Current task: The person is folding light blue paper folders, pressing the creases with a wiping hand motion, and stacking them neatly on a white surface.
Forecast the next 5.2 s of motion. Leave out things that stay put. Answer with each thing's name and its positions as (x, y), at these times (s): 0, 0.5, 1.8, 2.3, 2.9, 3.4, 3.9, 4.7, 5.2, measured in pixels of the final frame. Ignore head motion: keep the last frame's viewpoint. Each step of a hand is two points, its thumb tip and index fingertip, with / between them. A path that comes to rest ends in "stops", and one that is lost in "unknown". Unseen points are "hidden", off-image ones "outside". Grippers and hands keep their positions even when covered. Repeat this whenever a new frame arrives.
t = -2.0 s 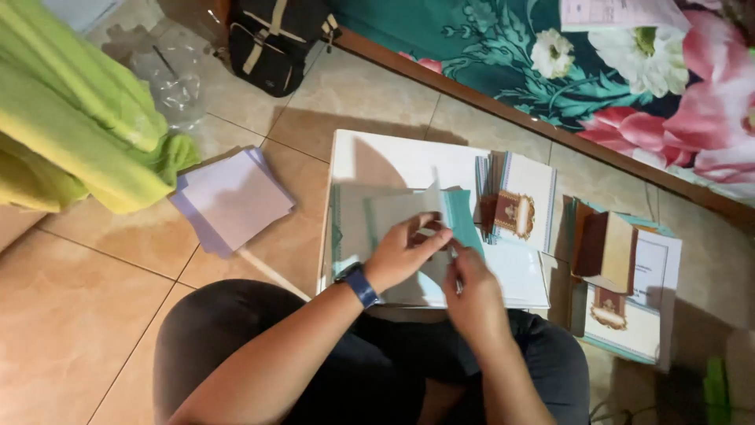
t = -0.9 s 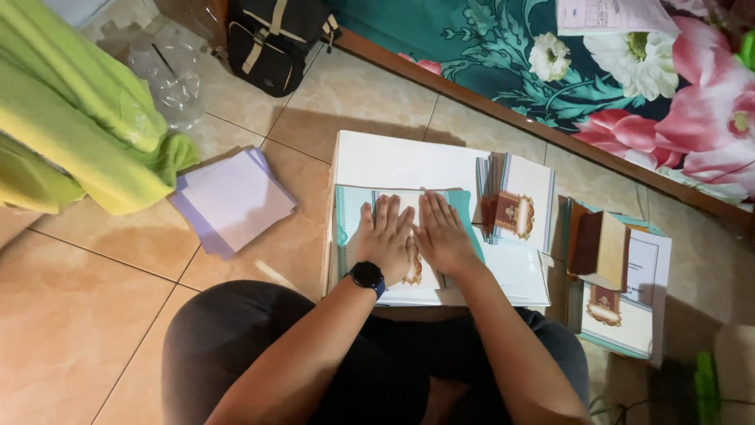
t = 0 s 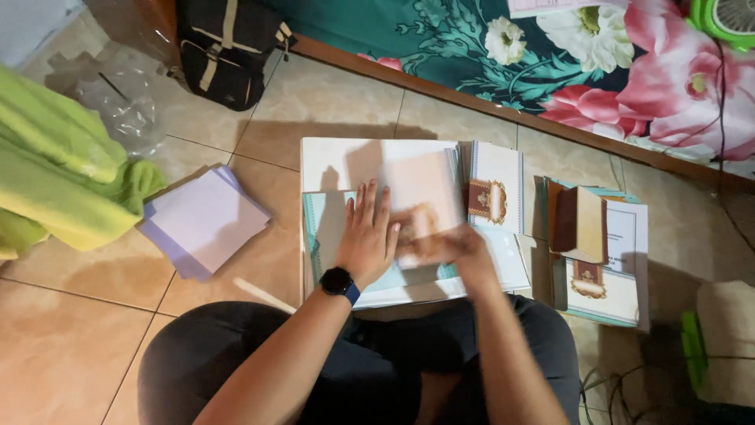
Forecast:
light blue paper folder: (422, 207) (488, 188) (475, 188) (475, 188) (475, 188) (475, 188) (475, 188) (475, 188) hidden
light blue paper folder: (336, 236) (378, 239) (368, 233) (368, 234) (370, 232) (368, 232) (365, 234) (442, 187) (485, 181)
light blue paper folder: hidden hidden hidden hidden hidden hidden hidden (346, 239) (376, 235)
left hand: (395, 224)/(388, 187) (418, 271)/(424, 245) (401, 262)/(406, 244) (391, 263)/(405, 229) (366, 219)/(364, 216) (382, 234)/(372, 203) (377, 229)/(370, 200) (402, 232)/(382, 192) (413, 268)/(421, 239)
right hand: (442, 241)/(442, 239) (504, 219)/(530, 202) (421, 225)/(412, 199) (425, 260)/(443, 246) (402, 272)/(389, 250) (395, 261)/(391, 231) (392, 278)/(392, 238) (474, 223)/(471, 230) (506, 213)/(534, 197)

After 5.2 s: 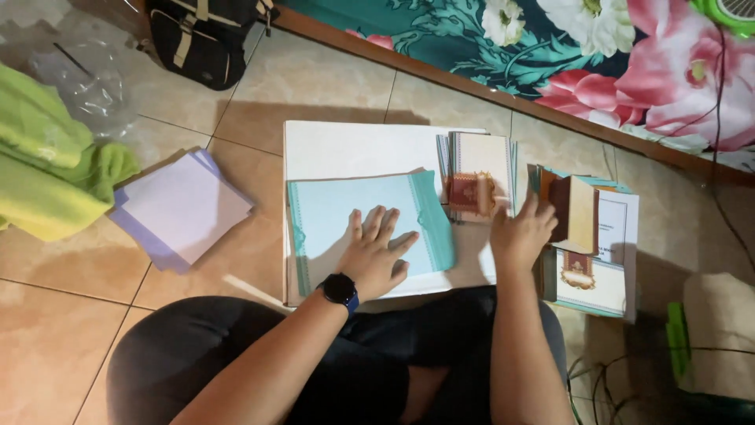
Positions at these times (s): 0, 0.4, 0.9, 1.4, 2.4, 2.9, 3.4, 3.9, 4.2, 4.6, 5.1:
light blue paper folder: (368, 231) (366, 233) (360, 234) (355, 234) (350, 226) (352, 232) (376, 226) (364, 230) stops
left hand: (406, 267)/(415, 235) (402, 266)/(411, 235) (408, 271)/(407, 237) (396, 254)/(395, 235) (396, 243)/(389, 212) (396, 235)/(397, 201) (389, 223)/(382, 229) (367, 230)/(364, 187) (380, 231)/(376, 197) (374, 227)/(370, 196) (367, 225)/(368, 195)
right hand: (501, 210)/(530, 194) (430, 242)/(450, 224) (419, 250)/(436, 230) (416, 249)/(417, 232) (413, 309)/(415, 269) (408, 258)/(413, 245) (381, 285)/(389, 242) (393, 267)/(392, 232) (390, 254)/(391, 224) (381, 247)/(386, 213) (402, 258)/(412, 245)

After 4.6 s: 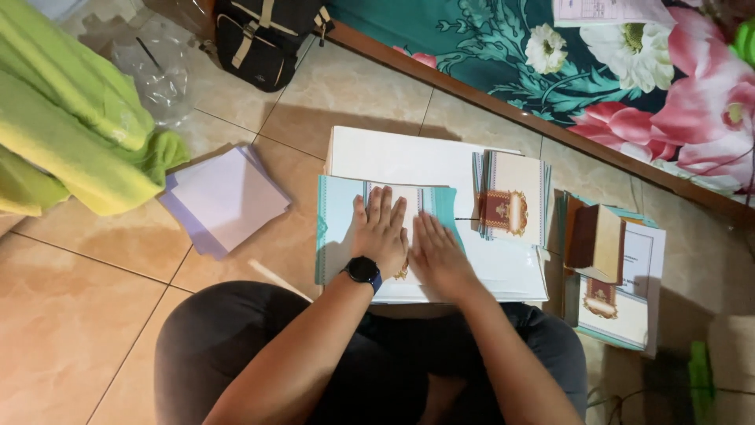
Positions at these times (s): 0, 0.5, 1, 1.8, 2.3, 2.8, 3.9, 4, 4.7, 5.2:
light blue paper folder: (394, 233) (396, 234) (396, 234) (520, 206) stops
light blue paper folder: hidden (334, 233) (334, 233) (334, 233) (361, 231) (376, 236) (378, 228) (376, 232) (407, 234) (392, 232)
left hand: (403, 230)/(402, 200) (397, 227)/(399, 199) (400, 226)/(398, 195) (497, 214)/(481, 189) (455, 239)/(462, 225) (420, 256)/(426, 231) (420, 250)/(417, 218) (423, 254)/(418, 220) (430, 228)/(428, 222) (389, 220)/(383, 221)
right hand: (409, 249)/(415, 217) (429, 262)/(439, 251) (416, 252)/(422, 246) (543, 236)/(557, 224) (542, 222)/(544, 212) (439, 255)/(451, 232) (440, 304)/(440, 273) (436, 270)/(437, 273) (467, 260)/(464, 247) (421, 268)/(431, 235)

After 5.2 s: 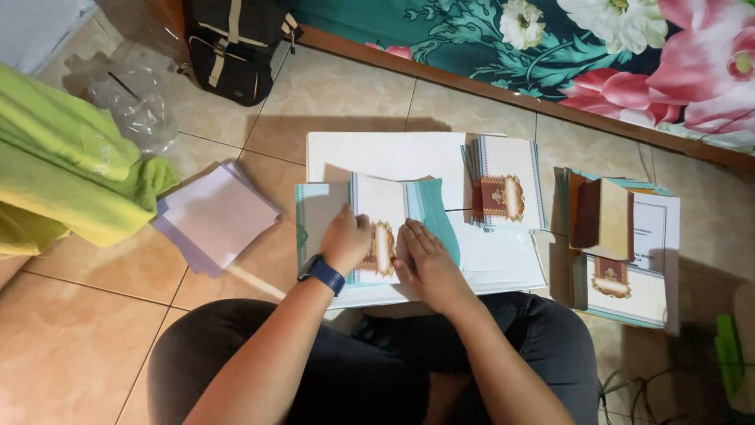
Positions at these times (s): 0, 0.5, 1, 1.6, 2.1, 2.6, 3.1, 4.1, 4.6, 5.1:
light blue paper folder: (379, 228) (373, 235) (373, 234) (375, 237) (419, 200) (503, 186) stops
light blue paper folder: hidden hidden hidden (329, 237) (329, 237) (329, 237) (361, 237) (370, 228) stops
left hand: (360, 218)/(358, 219) (379, 226)/(372, 198) (377, 224)/(370, 194) (372, 219)/(361, 189) (396, 216)/(358, 182) (484, 212)/(467, 188) (437, 223)/(446, 202) (398, 243)/(396, 217) (400, 237)/(390, 212) (402, 229)/(395, 210)
right hand: (394, 263)/(403, 228) (395, 262)/(397, 228) (389, 291)/(392, 246) (397, 247)/(403, 241) (453, 239)/(451, 225) (519, 210)/(543, 201) (478, 221)/(484, 214) (406, 228)/(398, 200) (406, 313)/(416, 272) (410, 252)/(417, 247)

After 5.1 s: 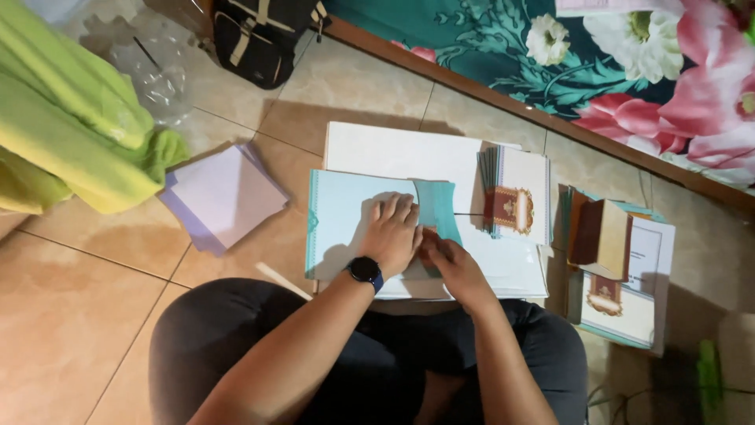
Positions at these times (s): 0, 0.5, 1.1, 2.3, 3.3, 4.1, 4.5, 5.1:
light blue paper folder: (375, 228) (403, 223) (384, 239) (391, 230) (393, 230) (395, 229) (471, 207) (528, 199)
left hand: (421, 227)/(415, 207) (414, 215)/(415, 205) (367, 232)/(351, 196) (409, 230)/(408, 200) (400, 227)/(403, 190) (405, 216)/(402, 183) (457, 238)/(450, 192) (522, 234)/(506, 202)
right hand: (427, 249)/(431, 246) (453, 255)/(458, 232) (411, 268)/(411, 237) (410, 250)/(411, 223) (422, 249)/(431, 240) (428, 236)/(430, 229) (500, 239)/(503, 229) (540, 225)/(559, 212)

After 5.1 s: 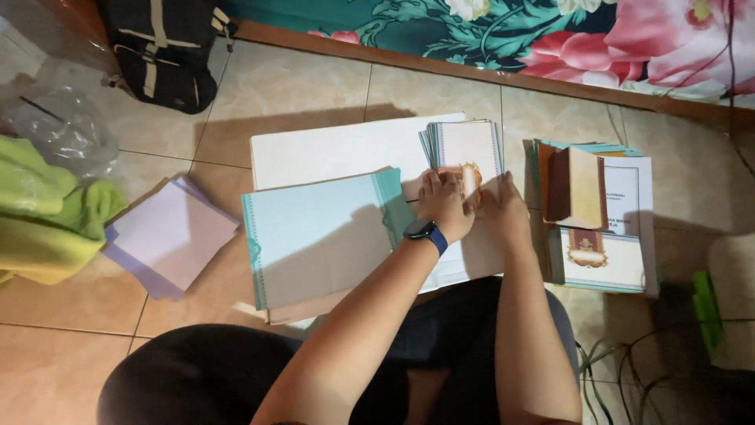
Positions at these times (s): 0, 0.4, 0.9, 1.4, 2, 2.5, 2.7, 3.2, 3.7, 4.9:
light blue paper folder: (328, 236) (332, 232) (339, 232) (338, 229) (340, 232) (344, 228) (344, 223) (344, 215) (371, 214) (364, 219)
left hand: (470, 206)/(448, 175) (366, 244)/(362, 218) (356, 243)/(359, 205) (354, 235)/(353, 205) (351, 239)/(349, 201) (355, 249)/(354, 217) (350, 245)/(349, 222) (342, 235)/(347, 209) (357, 215)/(353, 216) (338, 222)/(333, 190)
right hand: (483, 194)/(503, 175) (408, 232)/(423, 208) (361, 254)/(364, 235) (360, 258)/(370, 232) (393, 250)/(394, 211) (373, 238)/(364, 206) (364, 211)/(358, 180) (378, 264)/(386, 251) (396, 249)/(395, 218) (344, 221)/(338, 185)

